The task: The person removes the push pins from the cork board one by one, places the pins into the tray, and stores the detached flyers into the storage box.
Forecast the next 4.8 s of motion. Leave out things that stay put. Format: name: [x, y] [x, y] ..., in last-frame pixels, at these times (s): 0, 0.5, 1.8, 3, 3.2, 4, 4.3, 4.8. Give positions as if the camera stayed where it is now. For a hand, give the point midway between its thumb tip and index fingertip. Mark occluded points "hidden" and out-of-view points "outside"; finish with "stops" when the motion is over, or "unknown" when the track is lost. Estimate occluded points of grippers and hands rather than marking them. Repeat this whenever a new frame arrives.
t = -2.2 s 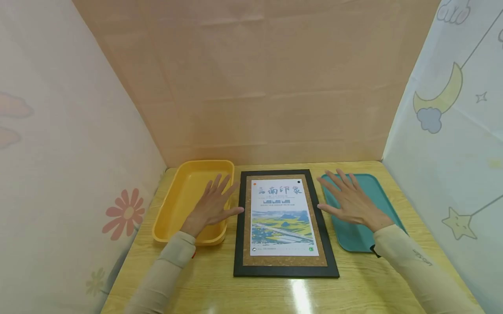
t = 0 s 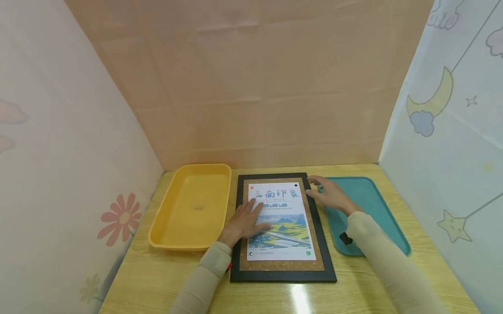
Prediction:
right hand: [312, 185] [307, 185] [301, 187] stops

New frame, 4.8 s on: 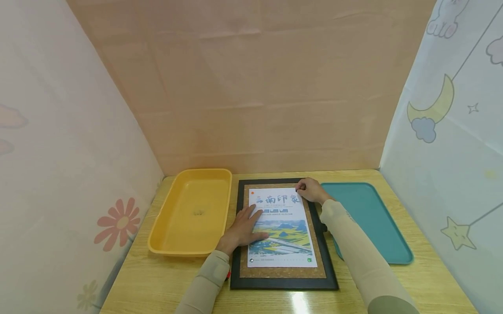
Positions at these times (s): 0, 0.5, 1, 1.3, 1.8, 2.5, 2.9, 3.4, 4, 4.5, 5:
black push pin: [296, 190] [297, 190] [297, 191] [297, 191] [300, 191] [316, 189] [325, 191] [331, 195] stops
right hand: [302, 192] [302, 193] [303, 193] [303, 195] [305, 193] [321, 191] [331, 192] [337, 196] [338, 198] stops

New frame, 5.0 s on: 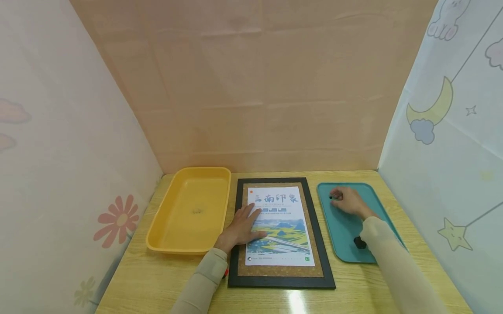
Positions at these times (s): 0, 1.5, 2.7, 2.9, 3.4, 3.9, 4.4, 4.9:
right hand: [337, 200] [317, 225] [311, 258] [310, 260] [310, 263] stops

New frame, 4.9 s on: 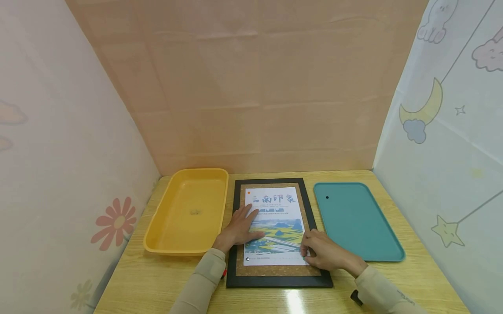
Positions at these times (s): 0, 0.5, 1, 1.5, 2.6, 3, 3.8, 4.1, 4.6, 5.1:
green push pin: [303, 256] [303, 257] [304, 257] [307, 248] [337, 194] [336, 191] [335, 195] stops
right hand: [308, 263] [308, 263] [308, 264] [312, 252] [343, 196] [341, 192] [341, 196] stops

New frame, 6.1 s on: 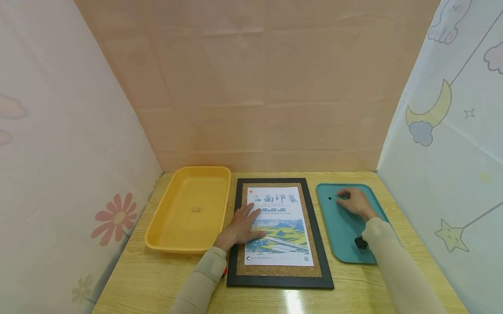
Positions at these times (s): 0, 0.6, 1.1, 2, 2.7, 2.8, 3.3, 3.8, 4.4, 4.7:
right hand: [344, 199] [340, 195] [322, 202] [277, 238] [259, 258] [258, 260] [252, 264] stops

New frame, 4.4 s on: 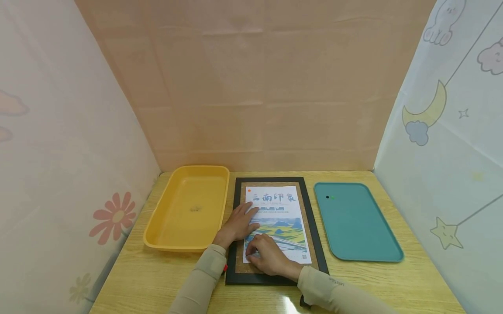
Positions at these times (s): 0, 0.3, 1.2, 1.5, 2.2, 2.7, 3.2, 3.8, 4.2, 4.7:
white push pin: [248, 256] [248, 256] [248, 256] [248, 256] [247, 256] [247, 257] [249, 259] [258, 258] [269, 248] [299, 224]
right hand: [250, 261] [250, 261] [250, 261] [250, 261] [251, 262] [251, 263] [252, 264] [260, 262] [273, 252] [304, 228]

